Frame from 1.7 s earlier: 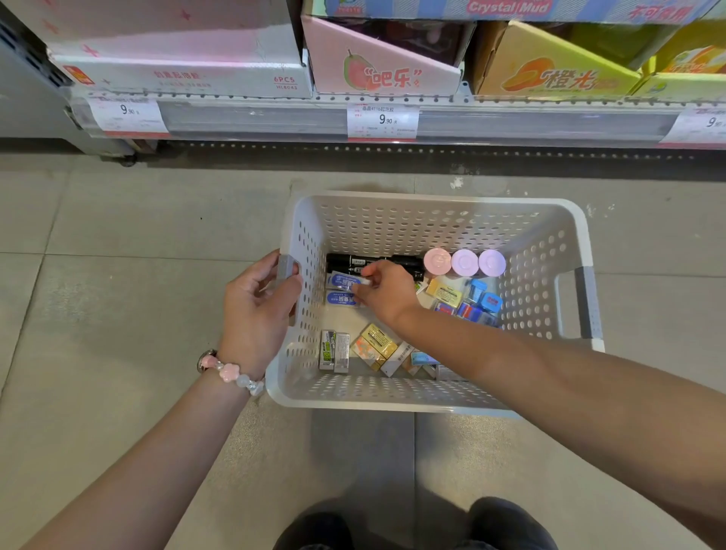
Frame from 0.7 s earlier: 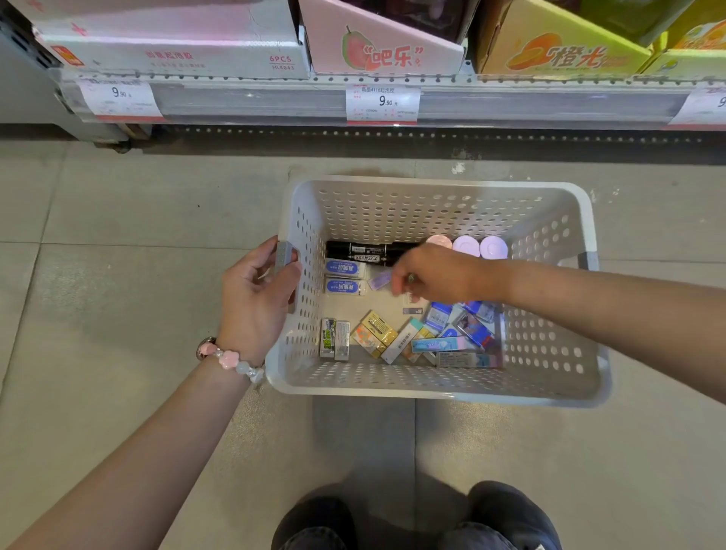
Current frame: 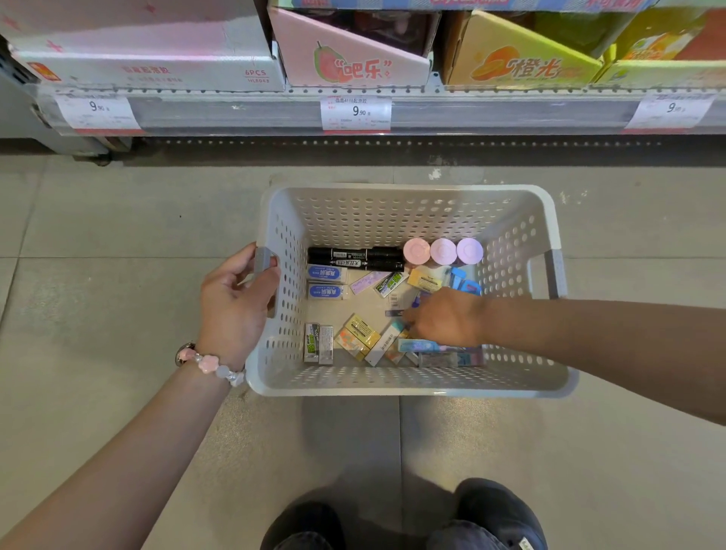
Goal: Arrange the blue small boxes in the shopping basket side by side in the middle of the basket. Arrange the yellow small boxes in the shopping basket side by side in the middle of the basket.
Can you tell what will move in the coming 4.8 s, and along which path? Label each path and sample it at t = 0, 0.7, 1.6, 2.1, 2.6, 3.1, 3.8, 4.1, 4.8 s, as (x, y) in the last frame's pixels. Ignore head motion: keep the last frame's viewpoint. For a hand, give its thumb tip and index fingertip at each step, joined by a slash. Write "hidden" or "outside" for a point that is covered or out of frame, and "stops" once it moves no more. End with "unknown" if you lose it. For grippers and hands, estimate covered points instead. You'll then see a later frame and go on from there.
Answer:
blue and white small box: (421, 346) hidden (334, 287) (321, 286) (325, 285) (316, 285) stops
right hand: (435, 321)/(420, 327) (427, 333)/(416, 334) (353, 292)/(355, 287) (335, 286)/(349, 289) (355, 295)/(348, 300) (328, 300)/(344, 305) (377, 335)/(337, 310) (395, 335)/(367, 308) (387, 319)/(374, 322)

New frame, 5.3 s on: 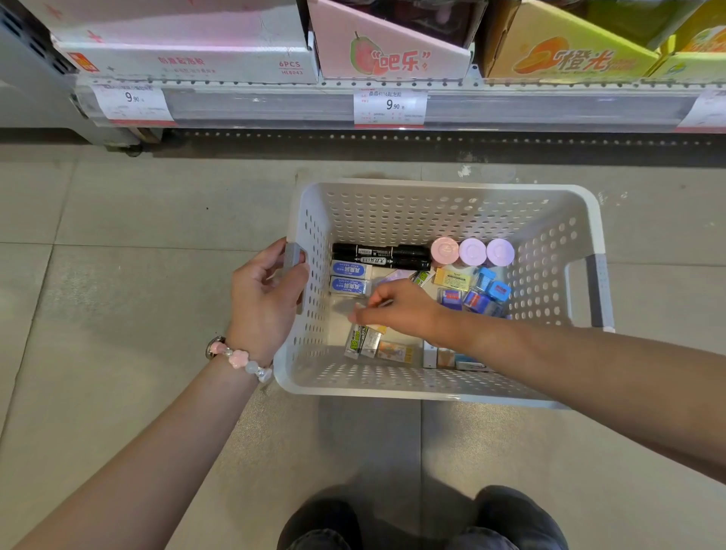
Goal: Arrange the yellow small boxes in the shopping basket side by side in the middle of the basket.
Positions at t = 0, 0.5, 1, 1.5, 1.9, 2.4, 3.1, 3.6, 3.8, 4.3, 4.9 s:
yellow small box: (372, 324) (356, 312) (342, 301) (349, 303) (349, 303) hidden hidden hidden hidden hidden hidden
yellow small box: (395, 352) (395, 352) (395, 352) (395, 352) (394, 347) (350, 302) stops
yellow small box: (453, 279) (453, 279) (453, 279) (453, 279) (453, 279) (453, 279) (453, 279) hidden hidden hidden (363, 309)
right hand: (351, 320)/(363, 316) (360, 331)/(362, 318) (380, 321)/(376, 320) (404, 347)/(411, 340) (404, 343)/(399, 338) (360, 300)/(370, 301) (356, 298)/(368, 300) (458, 286)/(443, 284) (456, 279)/(439, 277) (432, 288)/(411, 267) (367, 318)/(367, 300)

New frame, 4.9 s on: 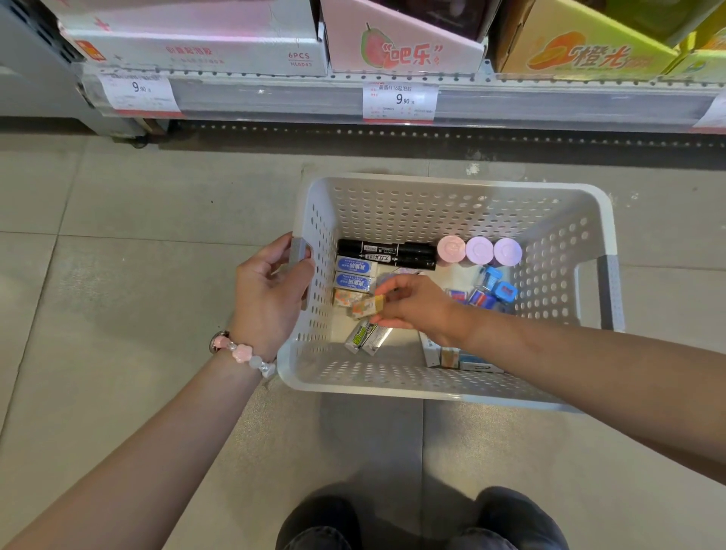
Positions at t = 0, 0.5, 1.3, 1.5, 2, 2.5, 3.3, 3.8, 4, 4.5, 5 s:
yellow small box: (368, 306) (359, 311) (347, 316) (347, 315) (353, 318) (353, 318) hidden hidden hidden hidden hidden
yellow small box: (450, 357) (450, 357) (450, 357) (450, 357) (450, 357) (450, 361) (347, 316) stops
green, black and white small box: (429, 279) (429, 279) (429, 279) (429, 279) (429, 279) (429, 279) (429, 279) (392, 308) (382, 316) (363, 331) (339, 333)
right hand: (372, 315)/(371, 297) (368, 337)/(368, 330) (364, 317)/(368, 318) (362, 321)/(368, 320) (450, 294)/(443, 300) (442, 339)/(428, 337) (353, 320)/(357, 300) (418, 305)/(402, 285) (429, 287)/(406, 274) (370, 333)/(366, 310) (352, 326)/(342, 315)

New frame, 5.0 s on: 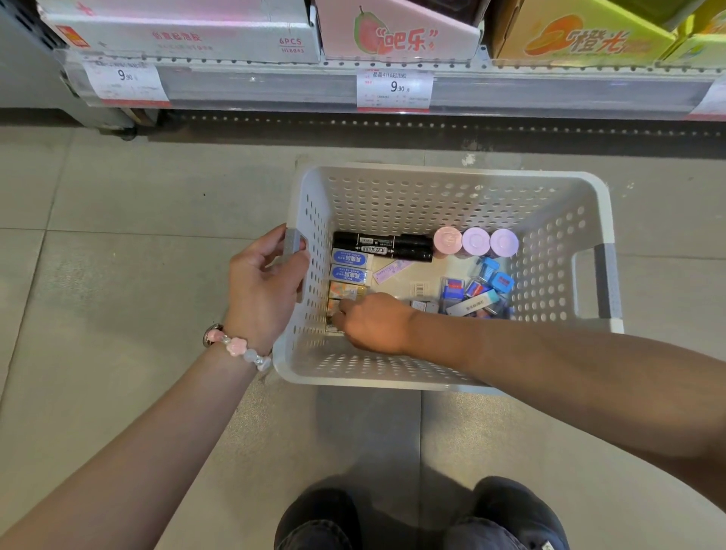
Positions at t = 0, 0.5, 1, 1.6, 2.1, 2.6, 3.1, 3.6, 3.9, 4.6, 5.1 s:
green, black and white small box: (397, 330) (397, 330) (376, 334) (353, 339) (342, 343) stops
green, black and white small box: (418, 322) (418, 322) (418, 322) (418, 322) (418, 322) (418, 322) (392, 326) (368, 328) (352, 327) (346, 328) (346, 328)
right hand: (348, 319)/(338, 308) (354, 285)/(363, 290) (385, 335)/(369, 330) (361, 339)/(376, 333) (358, 340)/(372, 328) (430, 291)/(422, 297) (413, 314)/(396, 316) (375, 332)/(373, 319) (372, 337)/(374, 325) (374, 342)/(374, 340) (472, 285)/(465, 296)

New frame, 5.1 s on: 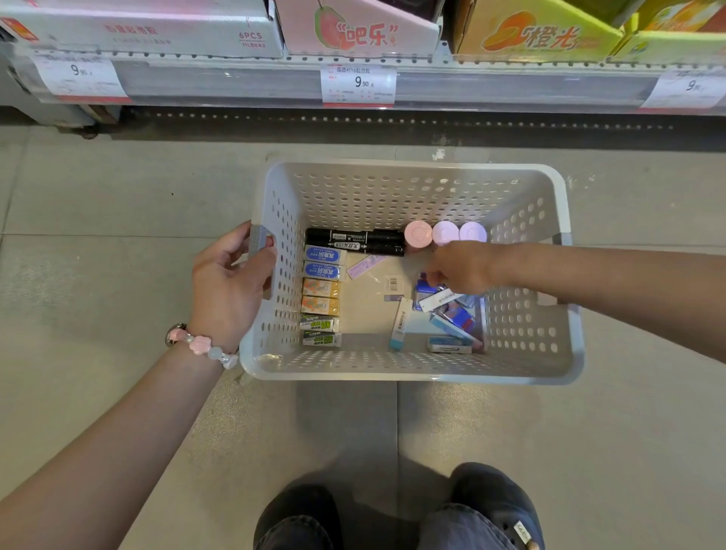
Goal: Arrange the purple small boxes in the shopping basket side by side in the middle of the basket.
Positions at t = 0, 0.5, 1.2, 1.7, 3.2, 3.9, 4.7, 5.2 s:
green, black and white small box: hidden hidden hidden hidden (401, 317) (370, 306) (334, 338) (318, 339)
right hand: (444, 278)/(437, 288) (457, 273)/(455, 280) (447, 320)/(435, 314) (427, 338)/(404, 312) (406, 307)/(381, 301) (367, 300)/(356, 300) (344, 335)/(353, 331) (331, 338)/(339, 330)

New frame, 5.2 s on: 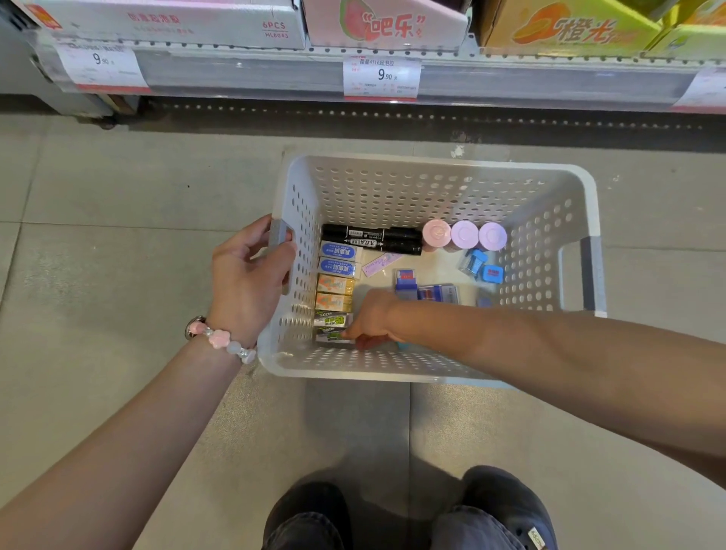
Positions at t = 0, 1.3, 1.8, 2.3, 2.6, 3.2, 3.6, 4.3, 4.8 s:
purple-blue box with red stripe: (405, 284) hidden hidden (384, 291) (386, 288) (369, 337) stops
purple-blue box with red stripe: (437, 294) (437, 294) (437, 294) (437, 294) (437, 294) (437, 294) (433, 297) (425, 303) (383, 306)
right hand: (344, 335)/(353, 328) (416, 290)/(402, 281) (433, 270)/(420, 268) (389, 301)/(376, 279) (395, 294)/(386, 274) (376, 337)/(384, 324) (418, 309)/(398, 303) (424, 312)/(420, 292) (381, 299)/(367, 298)

